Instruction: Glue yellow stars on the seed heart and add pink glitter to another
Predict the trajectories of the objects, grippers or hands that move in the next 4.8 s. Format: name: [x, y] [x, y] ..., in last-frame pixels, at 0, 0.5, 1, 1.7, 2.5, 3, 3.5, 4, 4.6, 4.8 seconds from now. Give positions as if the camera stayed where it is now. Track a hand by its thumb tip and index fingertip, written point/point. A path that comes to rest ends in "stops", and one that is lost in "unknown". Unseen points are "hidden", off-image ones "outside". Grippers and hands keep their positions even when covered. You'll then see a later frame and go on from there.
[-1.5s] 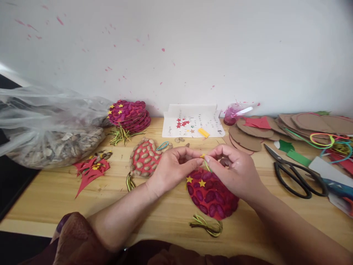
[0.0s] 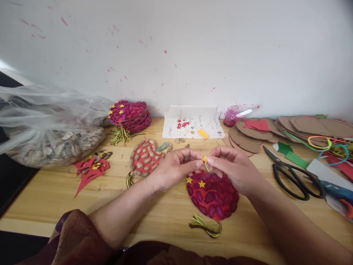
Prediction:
left hand: [208, 164]/[204, 164] [208, 166]/[206, 157] [208, 162]/[202, 162] [207, 162]/[201, 166] [206, 161]/[205, 160] [209, 161]/[202, 163] [206, 159]/[201, 163] [209, 164]/[203, 166] [208, 163]/[205, 159] [210, 164]/[204, 157]

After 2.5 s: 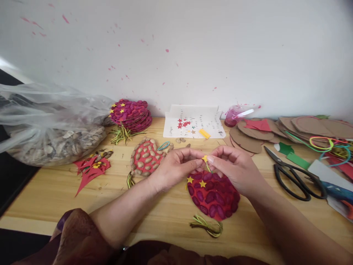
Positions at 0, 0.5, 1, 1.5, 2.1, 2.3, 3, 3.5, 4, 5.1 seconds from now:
left hand: [207, 161]/[206, 159] [210, 161]/[203, 163] [207, 159]/[202, 163] [210, 164]/[204, 166] [209, 163]/[206, 159] [212, 164]/[206, 156] [207, 159]/[200, 162] [210, 161]/[201, 165] [209, 163]/[202, 164] [207, 159]/[202, 161]
right hand: [206, 158]/[212, 163] [207, 160]/[210, 164] [206, 155]/[209, 164] [206, 162]/[210, 170] [207, 157]/[210, 161] [204, 157]/[208, 161] [205, 155]/[207, 163] [202, 161]/[207, 166] [204, 162]/[211, 168] [201, 161]/[208, 162]

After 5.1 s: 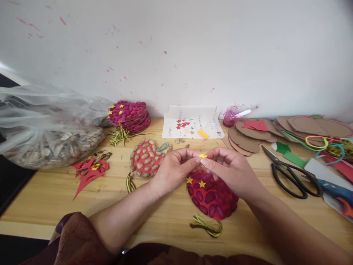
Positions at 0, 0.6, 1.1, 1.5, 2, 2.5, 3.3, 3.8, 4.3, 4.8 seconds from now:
right hand: [200, 161]/[207, 162] [203, 160]/[209, 165] [209, 161]/[210, 165] [203, 159]/[207, 160] [203, 159]/[207, 163] [204, 159]/[209, 163] [205, 160]/[207, 161] [203, 159]/[207, 163] [204, 158]/[208, 161] [208, 160]/[208, 161]

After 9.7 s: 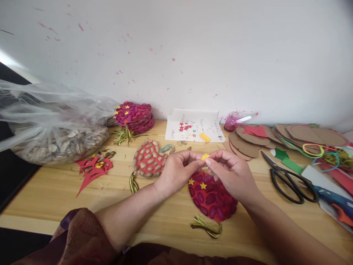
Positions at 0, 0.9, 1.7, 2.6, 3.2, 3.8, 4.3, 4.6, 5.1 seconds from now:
small yellow star: [205, 157] [207, 129] [201, 129] stops
strip of stacked yellow stars: [205, 138] [205, 138] [205, 138] hidden hidden hidden [212, 129] stops
left hand: [207, 162]/[204, 164] [212, 181]/[212, 182] [210, 180]/[212, 181] [210, 178]/[210, 178] [210, 179]/[210, 179] [195, 159]/[198, 160] [192, 158]/[195, 155] [193, 159]/[196, 156] [193, 160]/[197, 158]
right hand: [206, 160]/[208, 163] [205, 130]/[208, 131] [203, 131]/[207, 131] [208, 133]/[203, 131] [208, 136]/[203, 135] [206, 136]/[205, 135] [207, 137]/[207, 139] [208, 139]/[207, 139] [209, 141]/[208, 145]

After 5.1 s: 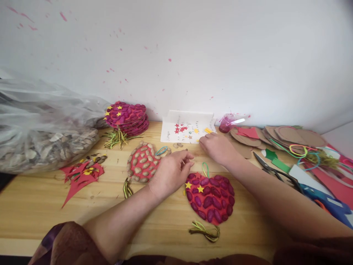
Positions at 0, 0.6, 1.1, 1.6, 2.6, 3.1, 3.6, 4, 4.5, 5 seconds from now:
small yellow star: hidden hidden [198, 150] [200, 163] [206, 175] [207, 180] [209, 179] [209, 181] [208, 180] [197, 180]
blue hot glue gun: [326, 199] [326, 199] [326, 199] [326, 199] [326, 199] [326, 199] [326, 199] [329, 206] outside [323, 217]
left hand: [190, 163]/[194, 160] [190, 163]/[193, 160] [195, 158]/[194, 155] [200, 165]/[195, 166] [211, 181]/[203, 177] [209, 183]/[204, 184] [210, 182]/[202, 182] [211, 183]/[202, 183] [211, 183]/[202, 181] [196, 181]/[193, 182]
right hand: [204, 143]/[203, 146] [204, 140]/[203, 144] [199, 152]/[203, 155] [201, 167]/[206, 170] [205, 177]/[211, 181] [208, 180]/[213, 185] [327, 212]/[352, 225] [322, 216]/[348, 234] outside [300, 231]/[289, 224]

